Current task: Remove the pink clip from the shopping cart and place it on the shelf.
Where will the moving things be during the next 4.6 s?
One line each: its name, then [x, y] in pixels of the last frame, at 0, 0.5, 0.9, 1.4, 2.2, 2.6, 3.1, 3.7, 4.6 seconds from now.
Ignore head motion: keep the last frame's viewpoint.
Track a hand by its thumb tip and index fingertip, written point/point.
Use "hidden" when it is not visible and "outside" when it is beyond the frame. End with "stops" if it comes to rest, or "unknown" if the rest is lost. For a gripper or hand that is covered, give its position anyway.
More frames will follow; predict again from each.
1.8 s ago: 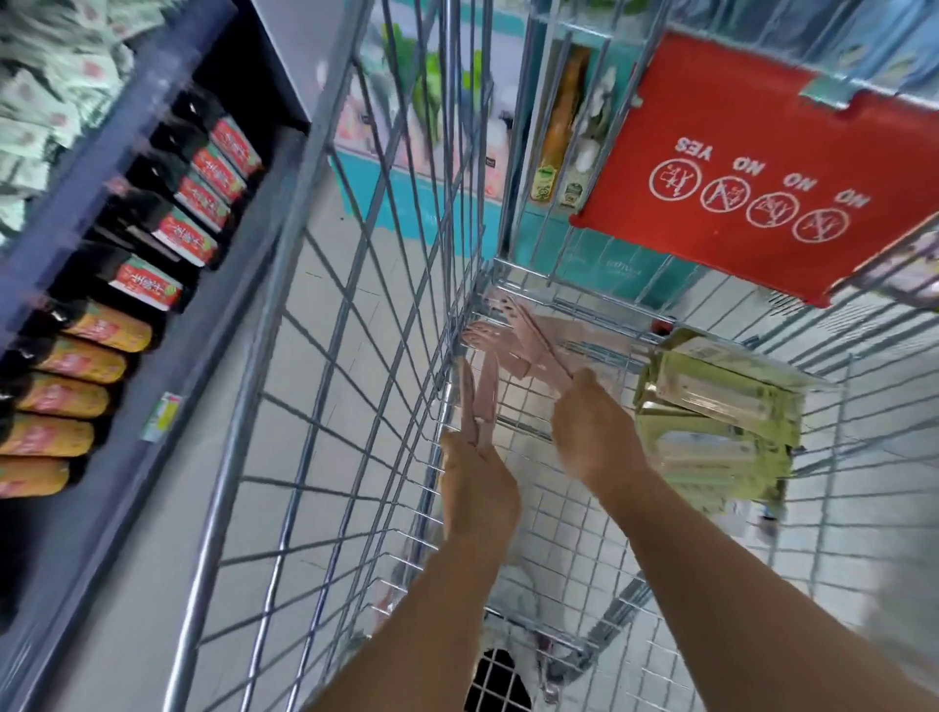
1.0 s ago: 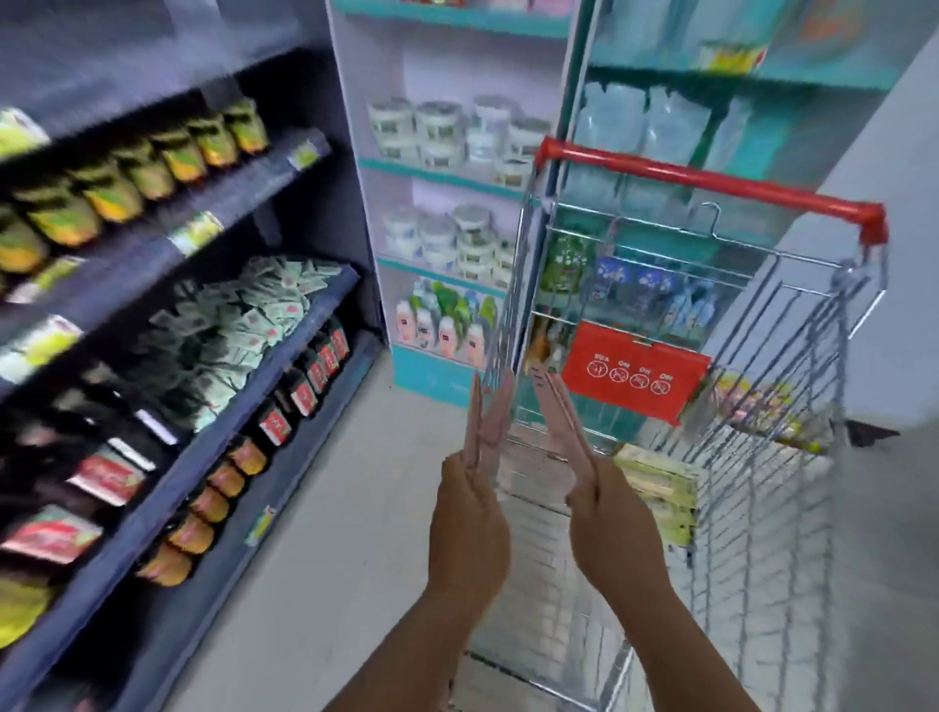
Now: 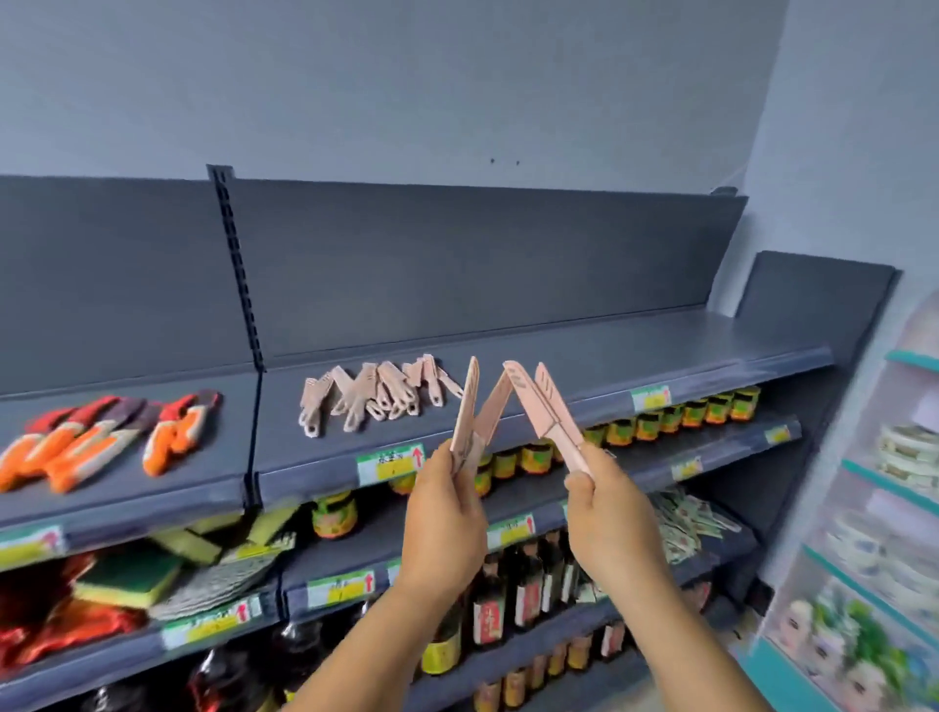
bunch of pink plastic clips: [477, 420] [351, 356] [374, 351] [380, 366] [363, 385] [363, 385] hidden hidden hidden
bunch of pink plastic clips: [547, 415] [421, 353] [413, 350] [409, 366] [406, 378] [406, 378] hidden hidden hidden
left hand: [467, 461]/[479, 475] [340, 392]/[353, 364] [369, 386]/[358, 341] [387, 394]/[367, 374] [419, 560]/[418, 508] outside outside outside outside
right hand: [581, 464]/[568, 442] [447, 383]/[444, 363] [427, 372]/[430, 338] [408, 385]/[418, 365] [448, 554]/[474, 528] outside outside outside outside

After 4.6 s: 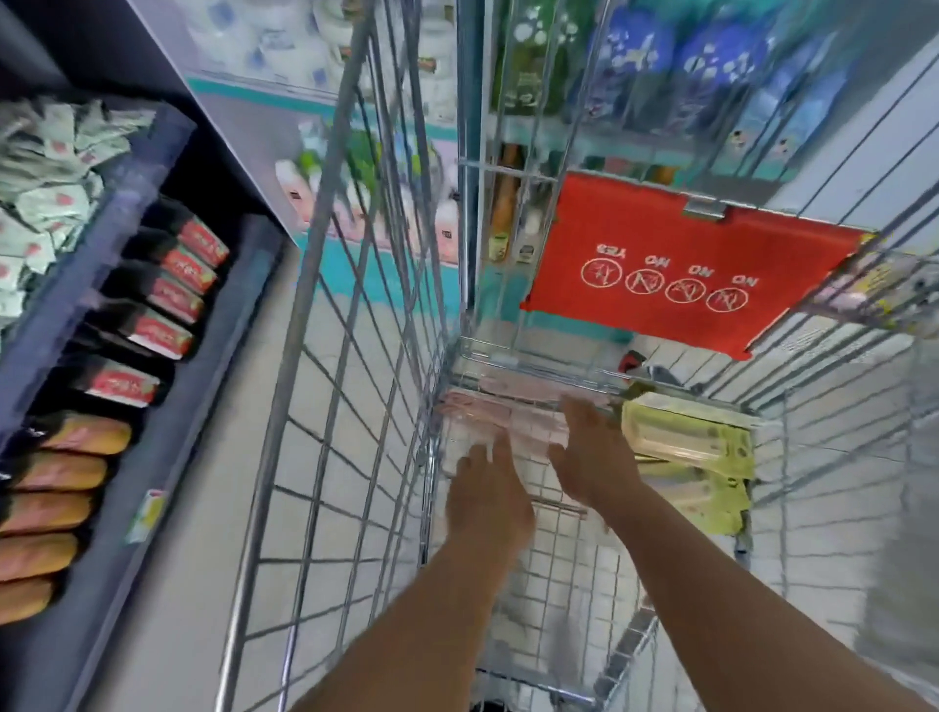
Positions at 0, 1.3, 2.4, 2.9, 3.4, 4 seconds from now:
pink plastic clip: [491, 415] [479, 425] [479, 501] hidden hidden hidden
pair of pink plastic clips: [528, 396] [495, 422] [561, 505] hidden hidden hidden
left hand: [509, 484]/[497, 417] [496, 460]/[486, 434] [463, 559]/[481, 503] unknown
right hand: [551, 441]/[565, 392] [528, 436]/[523, 424] [544, 606]/[532, 598] unknown

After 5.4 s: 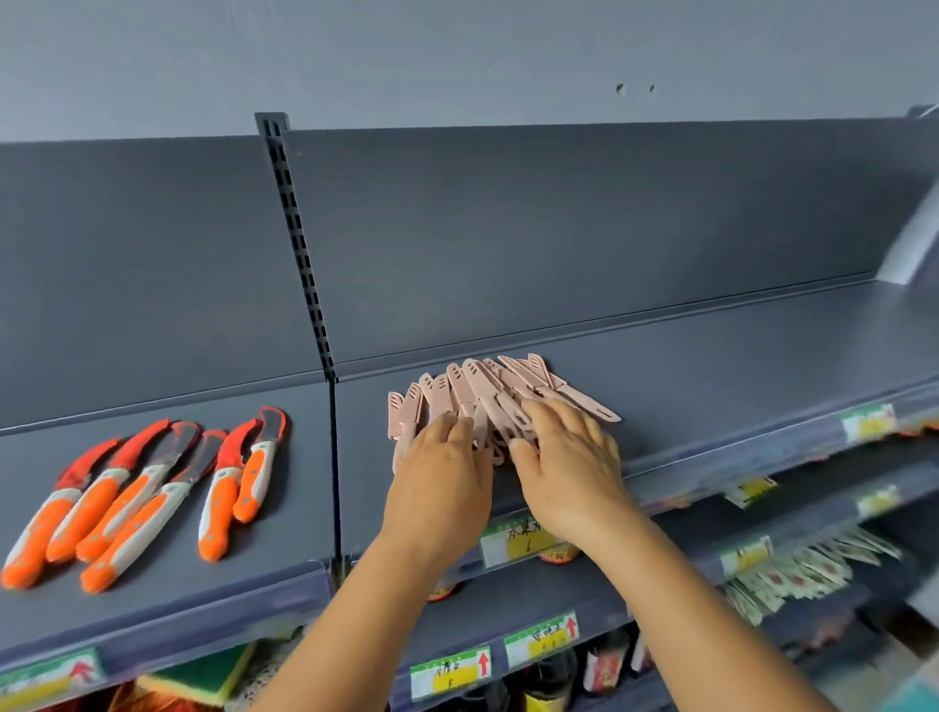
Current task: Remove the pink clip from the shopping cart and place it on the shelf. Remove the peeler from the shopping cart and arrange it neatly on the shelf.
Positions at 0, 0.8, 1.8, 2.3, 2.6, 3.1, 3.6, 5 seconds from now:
pink plastic clip: [464, 396] [473, 488] hidden hidden hidden hidden hidden hidden
pair of pink plastic clips: [503, 401] [505, 484] hidden hidden hidden hidden hidden hidden
left hand: [485, 432]/[480, 420] outside unknown
right hand: [517, 427]/[520, 384] outside unknown

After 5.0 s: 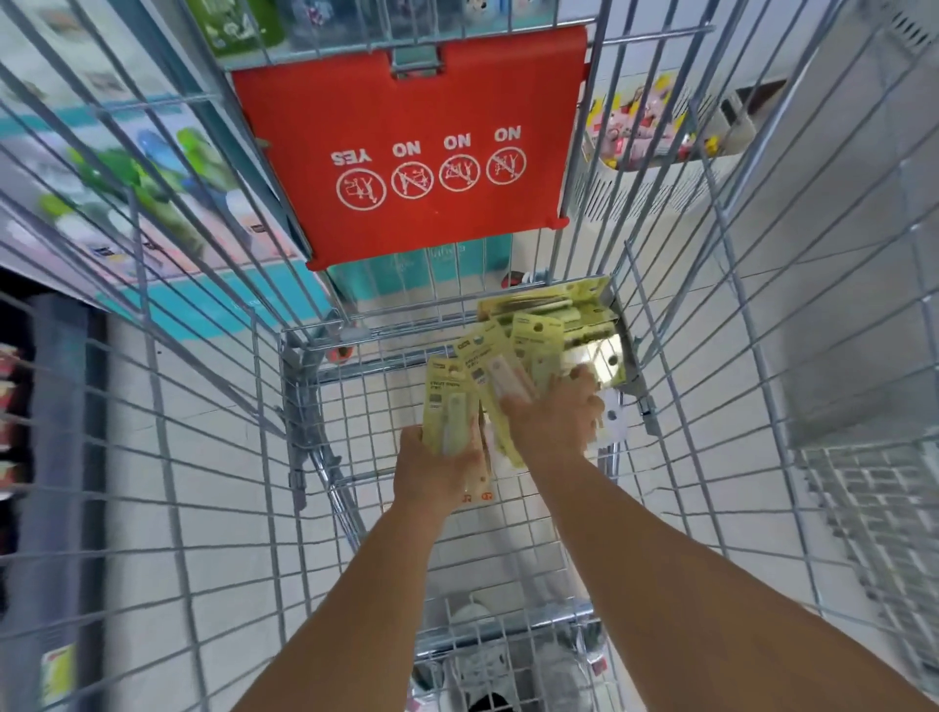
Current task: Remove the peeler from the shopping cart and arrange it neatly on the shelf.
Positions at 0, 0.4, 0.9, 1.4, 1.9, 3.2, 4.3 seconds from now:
yellow peeler packs, green peeler in front: [452, 415] [442, 432] [273, 511] hidden hidden hidden hidden
yellow peeler packs, beige peeler in front: [516, 377] [504, 388] [467, 421] hidden hidden hidden hidden
left hand: [484, 451]/[450, 434] [480, 461]/[443, 452] [374, 553]/[303, 554] unknown
right hand: [505, 399]/[569, 373] [486, 410]/[514, 407] [438, 500]/[492, 444] unknown

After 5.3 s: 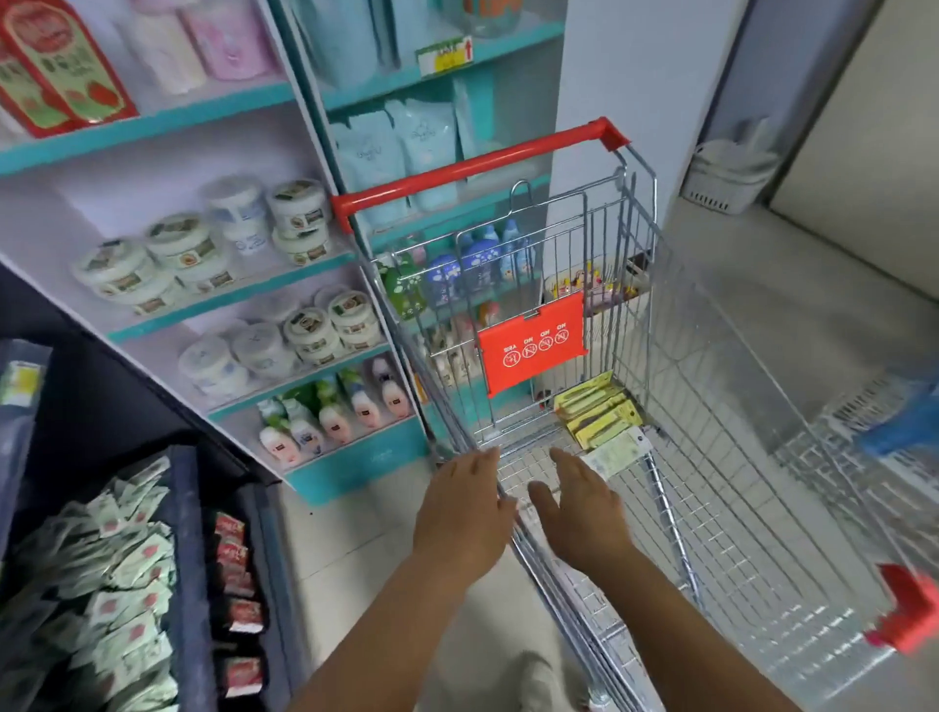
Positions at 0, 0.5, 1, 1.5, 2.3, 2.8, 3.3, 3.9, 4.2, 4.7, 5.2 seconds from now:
white-backed yellow peeler packs: [582, 393] [582, 393] [582, 393] [582, 393] [606, 401] [592, 402] [592, 403] [593, 406] [586, 389] [595, 394] [599, 403]
white-backed yellow peeler packs: [616, 452] [616, 452] [616, 452] [616, 452] [616, 452] [616, 452] [616, 452] [629, 452] [624, 464] [627, 434] [622, 429]
left hand: [515, 481]/[499, 434] [568, 404]/[562, 367] [577, 405]/[584, 377] [581, 410]/[584, 390] [609, 430]/[595, 407] [577, 415]/[576, 404] [576, 417]/[580, 408] [576, 418]/[580, 407] [573, 405]/[576, 392] [582, 409]/[583, 401] [585, 417]/[584, 412]
right hand: [534, 475]/[551, 442] [594, 410]/[619, 402] [595, 420]/[638, 415] [608, 432]/[638, 429] [611, 432]/[641, 434] [594, 418]/[643, 435] [593, 417]/[648, 438] [599, 438]/[644, 445] [593, 450]/[631, 471] [611, 429]/[603, 430] [609, 424]/[607, 425]

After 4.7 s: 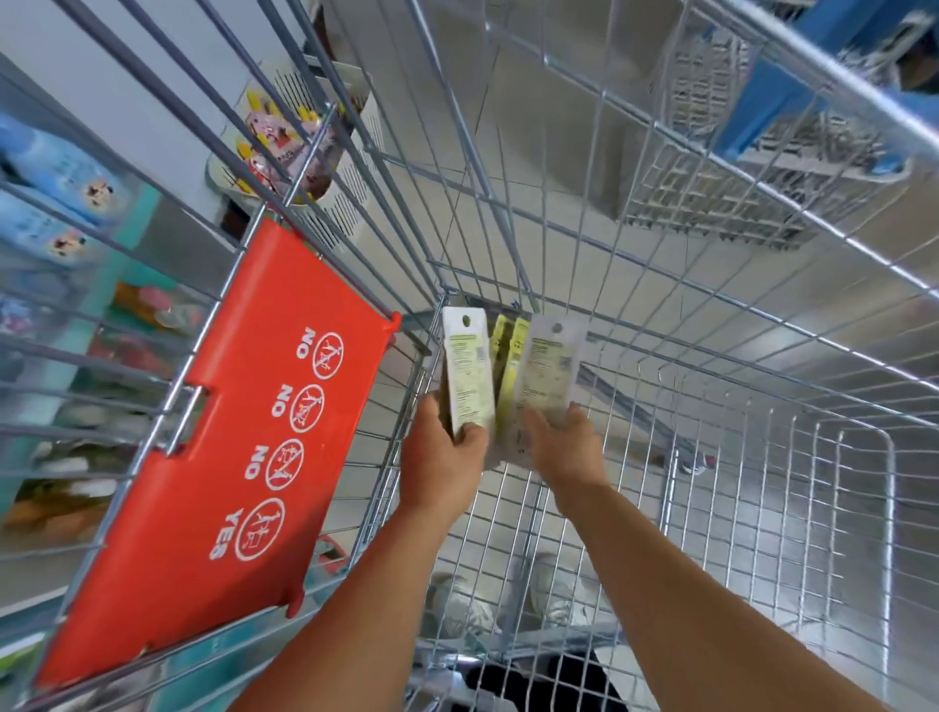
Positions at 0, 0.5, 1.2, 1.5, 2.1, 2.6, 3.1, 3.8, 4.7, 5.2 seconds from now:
white-backed yellow peeler packs: [467, 379] [480, 380] [458, 387] [489, 433] hidden hidden hidden hidden hidden hidden
white-backed yellow peeler packs: [544, 383] [523, 374] [512, 387] [553, 432] hidden hidden hidden hidden hidden hidden
left hand: [468, 423]/[454, 401] [479, 425]/[465, 407] [470, 422]/[464, 410] [503, 463]/[501, 444] unknown
right hand: [530, 410]/[526, 430] [517, 399]/[514, 399] [498, 406]/[503, 406] [550, 447]/[555, 418] unknown

